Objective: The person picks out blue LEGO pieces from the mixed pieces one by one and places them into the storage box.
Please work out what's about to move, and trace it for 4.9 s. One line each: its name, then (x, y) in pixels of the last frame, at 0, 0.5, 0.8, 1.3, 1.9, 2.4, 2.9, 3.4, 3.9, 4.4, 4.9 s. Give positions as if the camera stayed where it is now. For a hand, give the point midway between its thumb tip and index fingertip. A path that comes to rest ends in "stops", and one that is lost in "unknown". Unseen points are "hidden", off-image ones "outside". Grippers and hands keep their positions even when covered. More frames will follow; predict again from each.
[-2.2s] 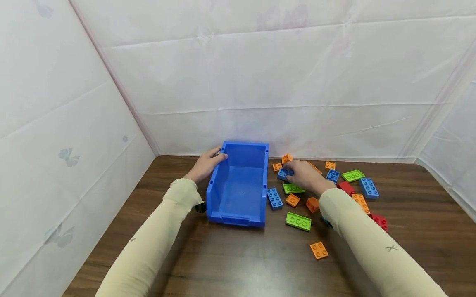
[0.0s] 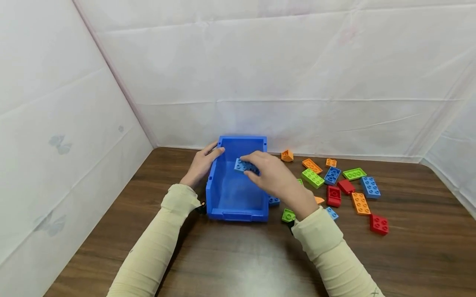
light blue 2x4 LEGO piece: (245, 166) (232, 179) (229, 185) (225, 191) (224, 197) (224, 200) stops
right hand: (236, 166) (223, 181) (220, 186) (217, 192) (215, 198) (215, 202) stops

